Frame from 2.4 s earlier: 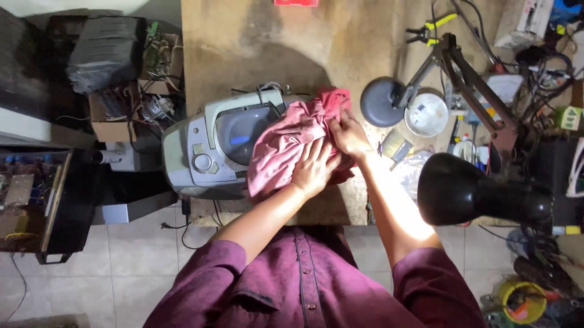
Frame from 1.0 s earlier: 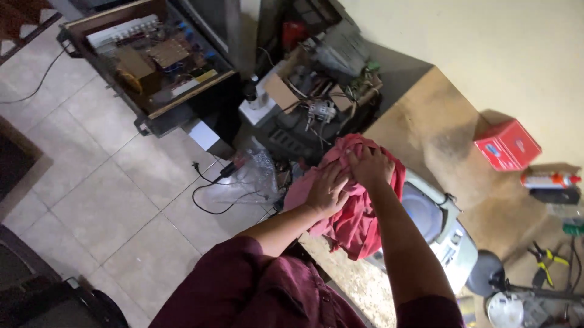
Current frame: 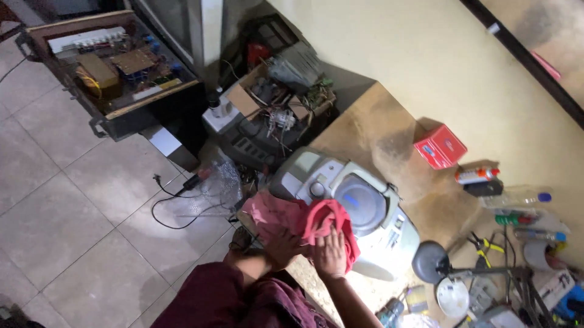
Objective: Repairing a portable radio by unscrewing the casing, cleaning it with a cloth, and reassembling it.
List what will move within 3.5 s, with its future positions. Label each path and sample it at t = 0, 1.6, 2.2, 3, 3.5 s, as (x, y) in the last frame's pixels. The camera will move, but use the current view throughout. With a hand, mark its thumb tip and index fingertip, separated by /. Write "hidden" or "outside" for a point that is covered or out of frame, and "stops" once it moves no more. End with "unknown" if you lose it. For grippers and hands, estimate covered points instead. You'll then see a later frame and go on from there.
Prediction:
pink cloth: (303, 226) (310, 236) (221, 178) (250, 87) (250, 87)
left hand: (299, 252)/(311, 247) (302, 258)/(310, 220) (209, 167)/(199, 150) (286, 137)/(285, 121) (186, 229)/(169, 223)
right hand: (313, 244)/(318, 231) (323, 244)/(320, 245) (275, 223)/(282, 215) outside outside

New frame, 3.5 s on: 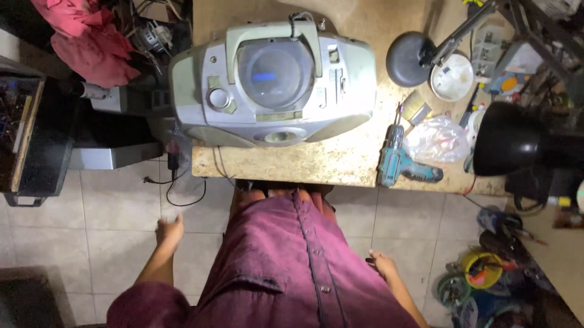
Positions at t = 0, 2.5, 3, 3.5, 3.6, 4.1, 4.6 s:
right hand: (371, 248)/(371, 254) (351, 234)/(344, 236) unknown

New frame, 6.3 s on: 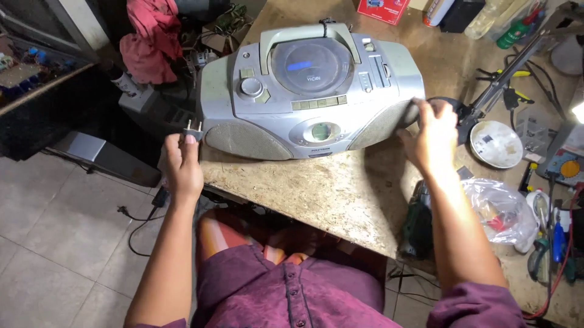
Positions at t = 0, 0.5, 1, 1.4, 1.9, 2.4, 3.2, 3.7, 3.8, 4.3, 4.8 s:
black power plug with cord: (193, 135) (166, 195) (165, 200) (176, 203) (195, 192) (204, 191) (220, 210) (228, 212) (229, 211) hidden hidden
left hand: (186, 138)/(186, 139) (163, 200)/(161, 198) (163, 203)/(160, 200) (174, 207)/(174, 206) (193, 196)/(193, 195) (203, 195)/(202, 193) (220, 213)/(218, 212) (232, 210)/(229, 210) (231, 210)/(230, 210) (230, 195)/(211, 186) (268, 117)/(259, 106)
right hand: (401, 138)/(417, 102) (332, 140)/(328, 126) (322, 126)/(312, 115) (326, 130)/(324, 113) (320, 145)/(326, 123) (313, 131)/(315, 108) (369, 138)/(378, 119) (407, 128)/(413, 125) (407, 131)/(412, 122) (408, 127)/(422, 113) (352, 115)/(362, 99)

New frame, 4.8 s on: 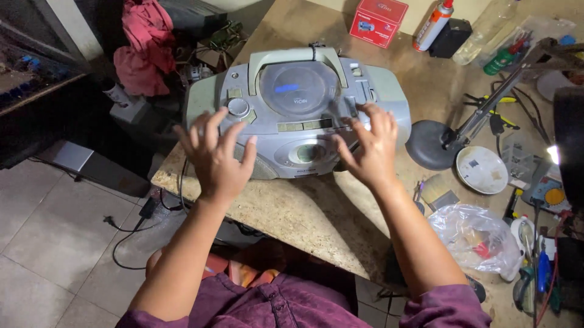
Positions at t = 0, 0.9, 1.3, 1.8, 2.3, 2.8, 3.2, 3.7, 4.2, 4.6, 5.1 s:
left hand: (251, 136)/(242, 125) (246, 139)/(238, 125) (239, 115)/(242, 106) (245, 129)/(239, 101) (245, 127)/(251, 100) (238, 114)/(250, 104) (241, 114)/(243, 95) (241, 113)/(238, 104) (218, 136)/(211, 116) (206, 233)/(197, 226) (218, 229)/(213, 224)
right hand: (336, 137)/(345, 122) (415, 118)/(409, 117) (415, 115)/(412, 114) (417, 114)/(415, 115) (417, 115)/(414, 115) (418, 116)/(414, 117) (415, 117)/(410, 117) (410, 111)/(410, 107) (411, 117)/(416, 121) (363, 89)/(362, 85) (367, 82)/(365, 78)

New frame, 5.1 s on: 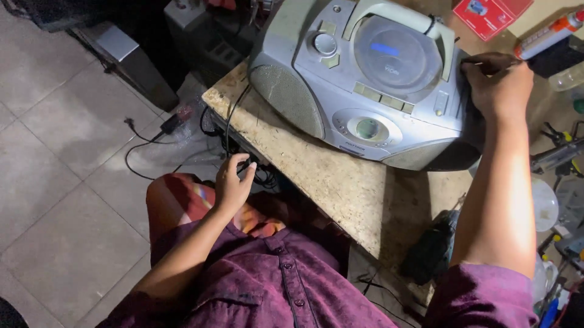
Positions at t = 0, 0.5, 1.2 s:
right hand: (468, 66)/(469, 61) (465, 69)/(465, 64) (488, 67)/(480, 68)

